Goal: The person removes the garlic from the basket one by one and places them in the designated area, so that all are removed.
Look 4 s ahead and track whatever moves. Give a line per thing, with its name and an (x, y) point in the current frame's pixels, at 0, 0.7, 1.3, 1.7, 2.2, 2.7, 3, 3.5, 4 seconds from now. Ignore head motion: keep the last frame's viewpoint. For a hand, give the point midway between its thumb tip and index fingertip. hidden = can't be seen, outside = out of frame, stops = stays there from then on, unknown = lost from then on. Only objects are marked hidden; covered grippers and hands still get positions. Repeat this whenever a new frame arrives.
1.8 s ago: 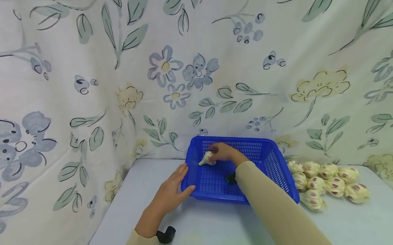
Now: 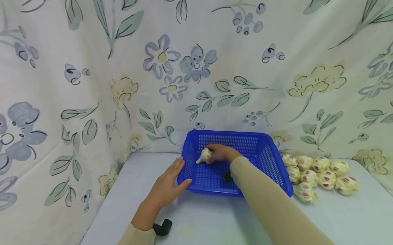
white garlic bulb: (206, 155) (206, 155) (204, 146) (208, 140) (218, 134) (235, 137) (255, 141) (290, 149) (316, 166)
right hand: (205, 157) (206, 159) (203, 150) (205, 144) (215, 137) (233, 138) (253, 140) (289, 148) (318, 164)

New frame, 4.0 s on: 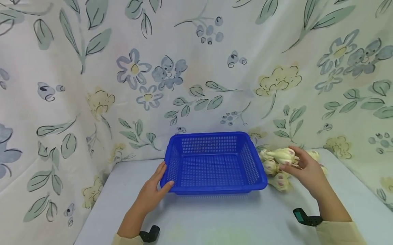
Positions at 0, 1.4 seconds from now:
white garlic bulb: (285, 157) (307, 185)
right hand: (286, 155) (309, 183)

